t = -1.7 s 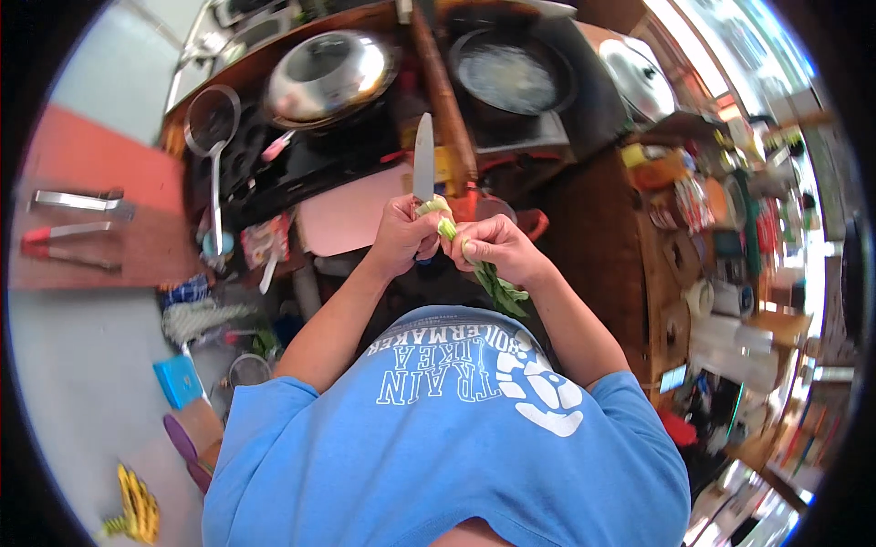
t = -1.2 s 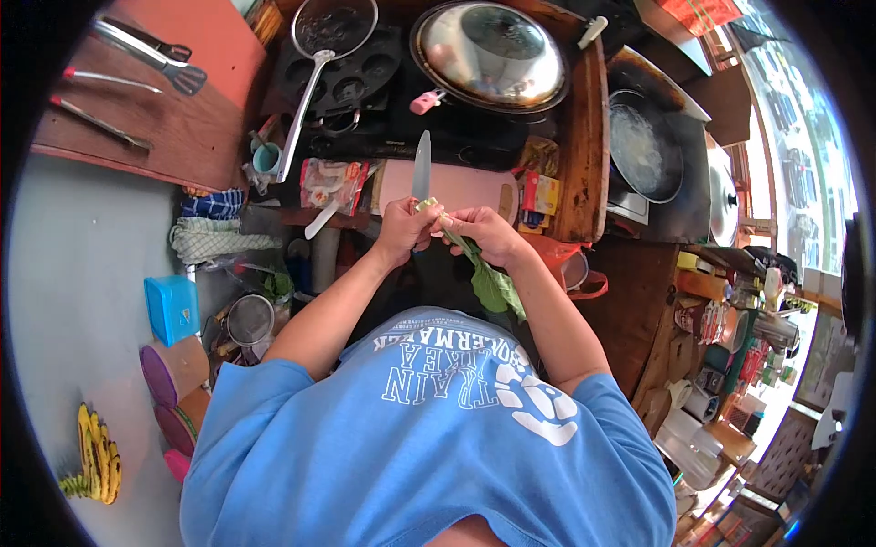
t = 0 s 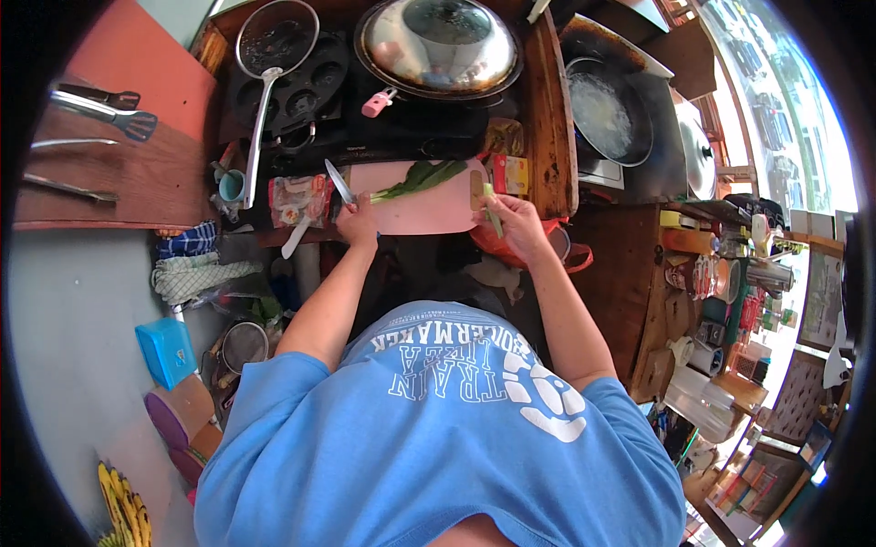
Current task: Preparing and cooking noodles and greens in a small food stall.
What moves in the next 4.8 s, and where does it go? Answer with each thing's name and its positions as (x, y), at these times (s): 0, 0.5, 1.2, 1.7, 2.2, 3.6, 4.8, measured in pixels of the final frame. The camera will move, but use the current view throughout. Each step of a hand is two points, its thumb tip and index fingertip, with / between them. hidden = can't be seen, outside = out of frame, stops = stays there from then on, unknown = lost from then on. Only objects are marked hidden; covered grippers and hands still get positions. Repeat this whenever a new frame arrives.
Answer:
kitchen knife with blue handle: (341, 186) (340, 188) (408, 198) (410, 196) (417, 199) (395, 216) (544, 257)
left hand: (367, 193)/(360, 208) (361, 206)/(344, 205) (417, 218)/(413, 229) (418, 214)/(414, 226) (431, 212)/(422, 208) (380, 240)/(383, 218) (555, 282)/(549, 269)
right hand: (491, 197)/(480, 202) (477, 203)/(468, 203) (419, 225)/(424, 218) (424, 229)/(423, 222) (453, 237)/(452, 231) (429, 235)/(436, 235) (558, 326)/(565, 329)

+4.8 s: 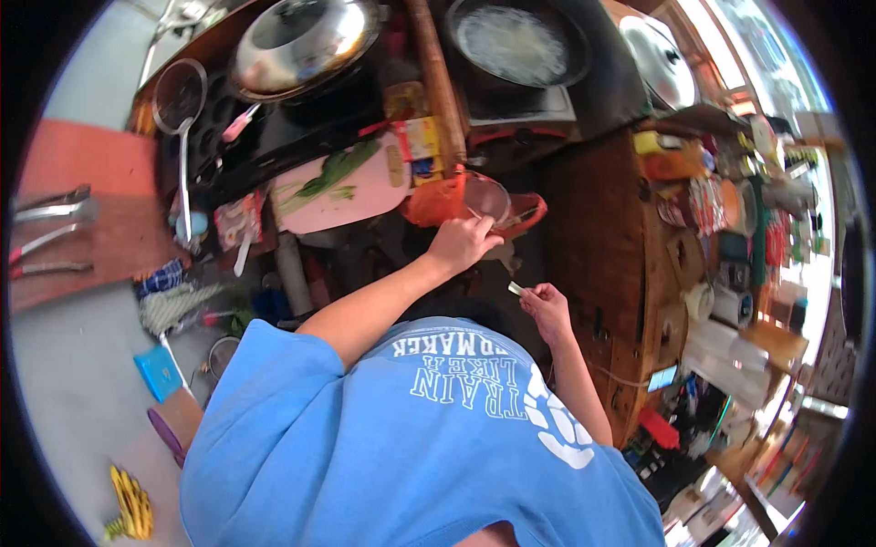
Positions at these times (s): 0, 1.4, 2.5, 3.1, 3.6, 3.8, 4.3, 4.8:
kitchen knife with blue handle: (476, 216) (302, 218) (321, 208) (337, 199) (347, 199) (347, 197) (337, 201) (337, 210)
bunch of leafy greens: (335, 171) (338, 182) (337, 186) (340, 184) (330, 188) (323, 189) (314, 189) (322, 193)
left hand: (498, 241)/(486, 229) (308, 244)/(298, 220) (328, 230)/(317, 208) (341, 222)/(332, 201) (350, 232)/(342, 207) (350, 225)/(342, 201) (339, 226)/(332, 206) (336, 234)/(329, 207)
right hand: (522, 291)/(533, 293) (314, 207)/(317, 202) (340, 195)/(339, 186) (355, 189)/(348, 177) (367, 168)/(369, 161) (368, 165)/(370, 156) (354, 188)/(358, 178) (351, 207)/(353, 198)

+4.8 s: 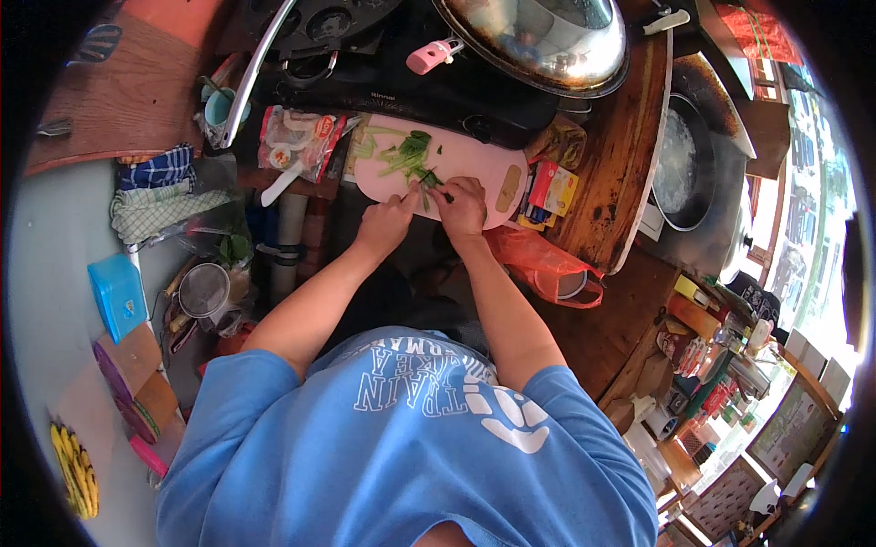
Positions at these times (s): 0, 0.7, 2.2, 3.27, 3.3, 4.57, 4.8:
kitchen knife with blue handle: (419, 187) (435, 199) (408, 177) (395, 146) (395, 144) (388, 130) (398, 138)
bunch of leafy greens: (412, 159) (422, 166) (430, 168) (442, 173) (443, 173) (435, 165) (435, 165)
left hand: (402, 211)/(412, 180) (420, 220)/(432, 192) (402, 199)/(407, 167) (380, 176)/(385, 149) (380, 175)/(384, 147) (401, 152)/(409, 145) (397, 158)/(404, 148)
right hand: (435, 194)/(442, 186) (459, 205)/(461, 198) (476, 212)/(487, 195) (410, 150)/(410, 149) (409, 151)/(411, 149) (521, 285)/(523, 272) (631, 268)/(624, 266)

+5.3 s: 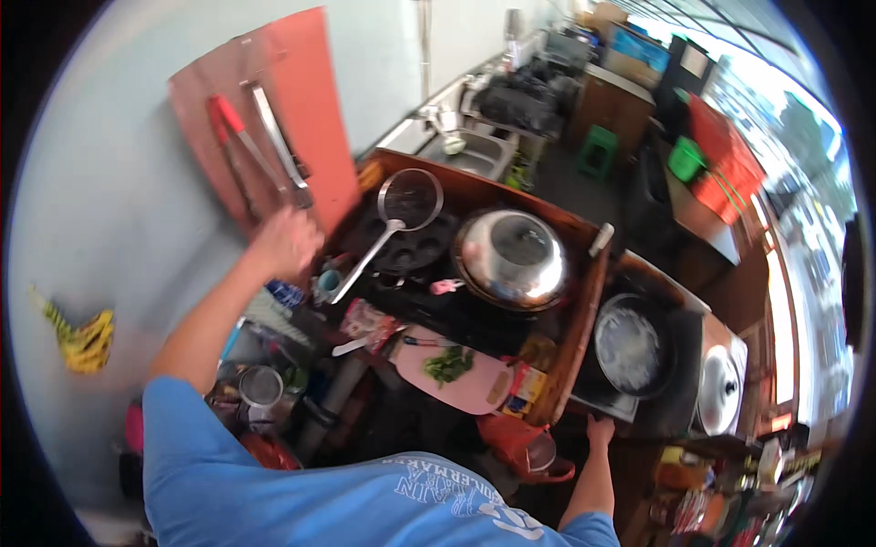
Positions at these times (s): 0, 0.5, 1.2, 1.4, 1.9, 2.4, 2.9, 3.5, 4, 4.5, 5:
slotted metal tongs: (278, 137) (282, 146) (290, 114) (331, 131) (488, 263) (579, 314) (584, 315) (578, 351) (593, 358) (601, 352) (602, 347)
left hand: (308, 251)/(306, 247) (267, 125)/(267, 126) (264, 86)/(265, 90) (293, 112)/(292, 111) (461, 277)/(472, 261) (577, 338)/(585, 323) (594, 319)/(586, 318) (574, 361)/(576, 354) (597, 375)/(593, 370) (604, 371)/(600, 366) (606, 364)/(603, 357)
right hand: (587, 411)/(597, 412) (583, 419)/(592, 428) (575, 434)/(579, 444) (572, 437)/(574, 447) (577, 418)/(584, 424) (575, 410)/(575, 418) (594, 466)/(588, 468) (558, 524)/(551, 525) (557, 531)/(550, 534) (558, 541)/(551, 543) outside

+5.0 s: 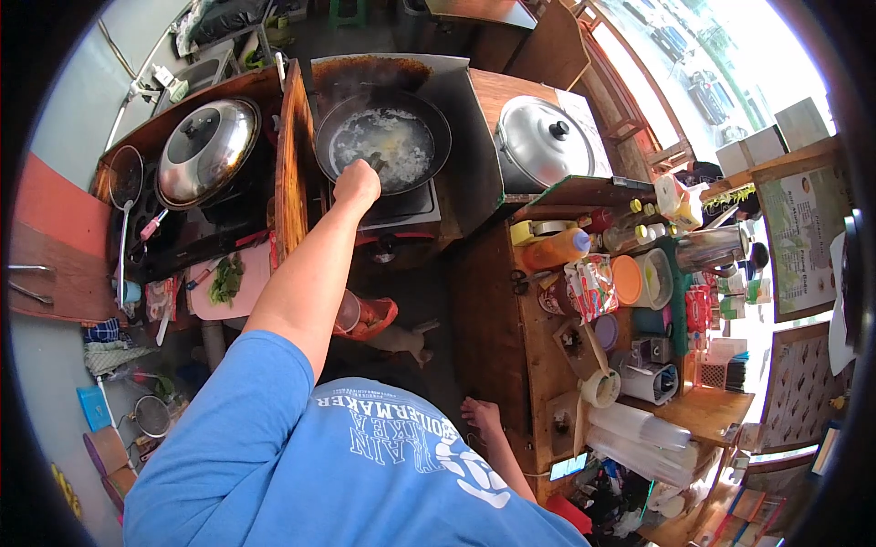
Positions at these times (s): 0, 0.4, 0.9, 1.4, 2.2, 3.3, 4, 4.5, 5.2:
slotted metal tongs: (372, 165) (372, 160) (373, 159) (367, 161) (342, 150) (361, 145) (371, 146) (374, 143) (367, 174)
left hand: (363, 180)/(362, 176) (367, 176)/(365, 173) (363, 172)/(362, 173) (357, 177)/(355, 174) (321, 157)/(320, 156) (344, 151)/(347, 150) (354, 151)/(348, 159) (366, 152)/(356, 160) (358, 178)/(355, 180)
right hand: (466, 398)/(463, 404) (468, 403)/(463, 409) (467, 405)/(463, 413) (465, 408)/(462, 417) (458, 413)/(457, 421) (448, 423)/(446, 430) (450, 418)/(448, 425) (460, 423)/(458, 429) (463, 421)/(462, 428)

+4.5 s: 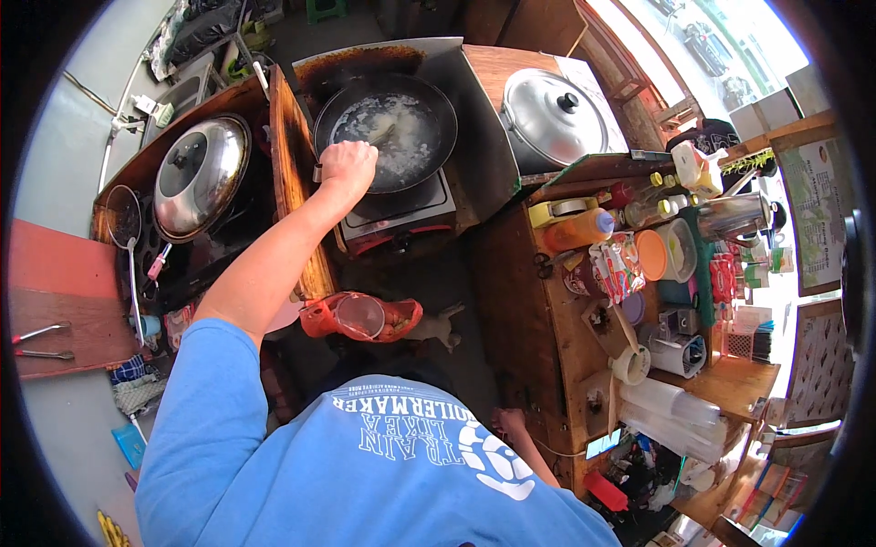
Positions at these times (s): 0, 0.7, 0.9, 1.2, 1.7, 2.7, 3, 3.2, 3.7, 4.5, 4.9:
slotted metal tongs: (375, 141) (372, 172) (381, 165) (380, 159) (379, 154) (383, 149) (343, 171) (328, 191) (261, 207) (37, 287) (51, 301)
left hand: (368, 151)/(359, 161) (364, 178)/(361, 180) (374, 173)/(372, 176) (370, 169)/(367, 177) (371, 165)/(369, 168) (364, 163)/(365, 158) (331, 199)/(328, 187) (306, 226)/(301, 219) (233, 259)/(228, 248) unknown
right hand: (494, 408)/(493, 415) (497, 406)/(497, 412) (502, 410)/(501, 416) (495, 398)/(494, 405) (497, 398)/(496, 408) (470, 347)/(467, 354) (416, 261)/(408, 271) (408, 242)/(397, 247) (421, 240)/(414, 233) (441, 260)/(437, 263) (448, 315)/(439, 309)

